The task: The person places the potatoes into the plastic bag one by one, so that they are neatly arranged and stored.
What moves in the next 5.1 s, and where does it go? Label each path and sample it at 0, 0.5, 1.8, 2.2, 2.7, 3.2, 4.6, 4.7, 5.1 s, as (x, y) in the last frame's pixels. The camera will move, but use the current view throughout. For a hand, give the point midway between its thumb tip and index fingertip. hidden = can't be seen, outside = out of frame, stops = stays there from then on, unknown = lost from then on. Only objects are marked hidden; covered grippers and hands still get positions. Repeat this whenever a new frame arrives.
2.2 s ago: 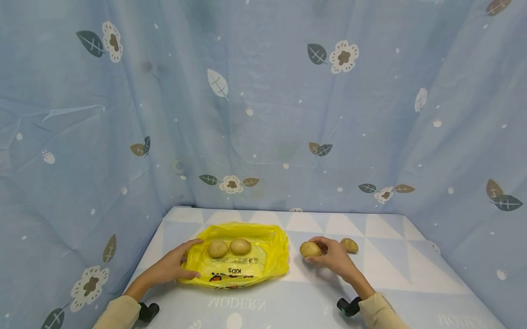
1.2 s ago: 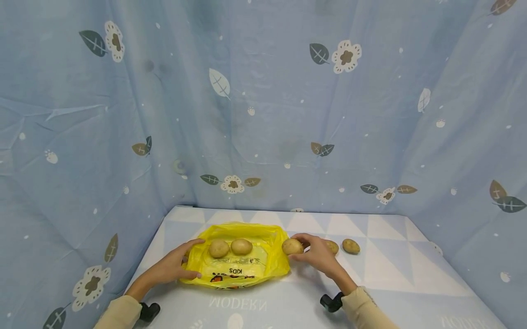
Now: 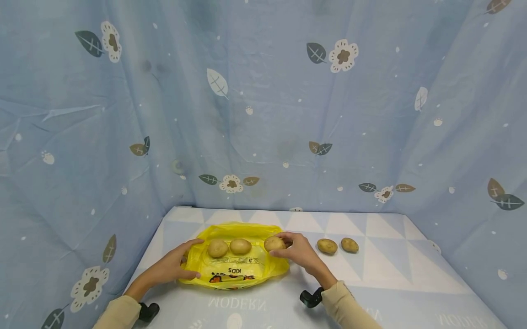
yellow-brown potato: (275, 244) (272, 242) (247, 251) (240, 254) (232, 258) (225, 262) (216, 266) stops
right hand: (269, 246) (266, 244) (241, 253) (234, 256) (226, 260) (220, 264) (210, 267) (210, 267) (218, 260)

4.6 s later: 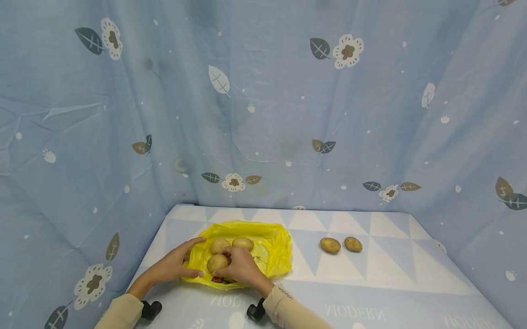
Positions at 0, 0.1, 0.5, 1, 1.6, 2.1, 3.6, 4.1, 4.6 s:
right hand: (212, 266) (213, 265) (220, 259) (249, 242) (283, 236) (312, 238) (329, 245) stops

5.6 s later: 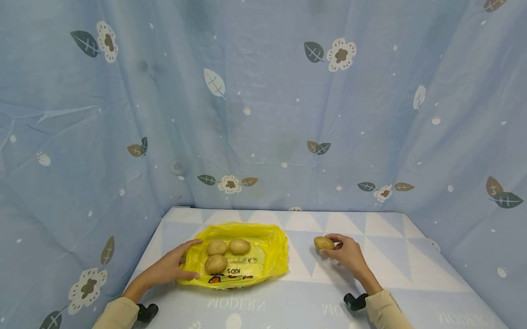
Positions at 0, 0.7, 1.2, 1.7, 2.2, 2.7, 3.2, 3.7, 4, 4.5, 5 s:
yellow-brown potato: (324, 243) (319, 243) (311, 244) (305, 245) (298, 246) (288, 248) (279, 248) (268, 250) (261, 252) (253, 255) (247, 259)
right hand: (321, 245) (315, 244) (308, 246) (301, 247) (295, 248) (285, 249) (275, 251) (264, 252) (257, 254) (249, 258) (242, 261)

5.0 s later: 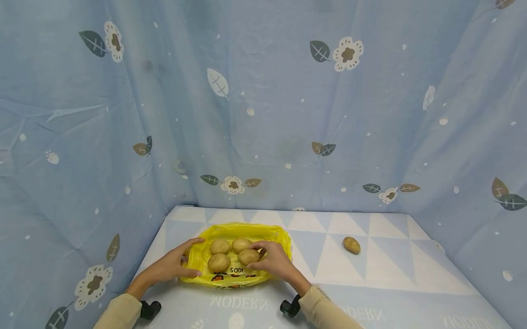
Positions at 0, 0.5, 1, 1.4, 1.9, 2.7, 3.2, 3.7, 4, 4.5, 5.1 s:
right hand: (244, 259) (240, 263) (237, 263) (237, 264) (251, 251) (299, 238) (324, 235) (339, 235) (344, 239) (346, 242) (347, 243)

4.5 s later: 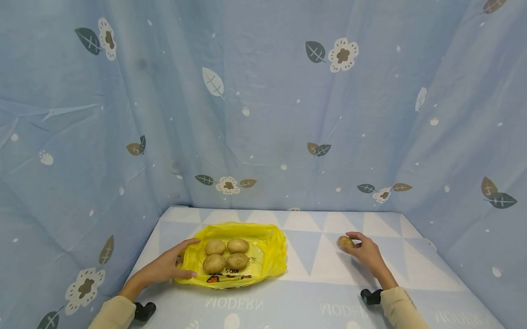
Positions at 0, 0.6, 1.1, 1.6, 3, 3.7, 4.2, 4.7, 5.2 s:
small yellow-brown potato: (346, 243) (346, 243) (346, 243) (346, 243) (335, 240) (322, 240) (313, 241) (305, 242) (297, 242)
right hand: (342, 242) (342, 242) (343, 243) (342, 243) (331, 240) (318, 240) (309, 241) (300, 242) (292, 243)

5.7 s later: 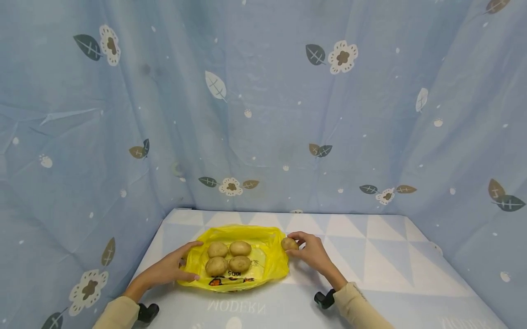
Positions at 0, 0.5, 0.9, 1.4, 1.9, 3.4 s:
small yellow-brown potato: (290, 245) (283, 244) (280, 240) (268, 245) (263, 248) (260, 251)
right hand: (284, 246) (277, 244) (274, 241) (263, 246) (256, 250) (261, 247)

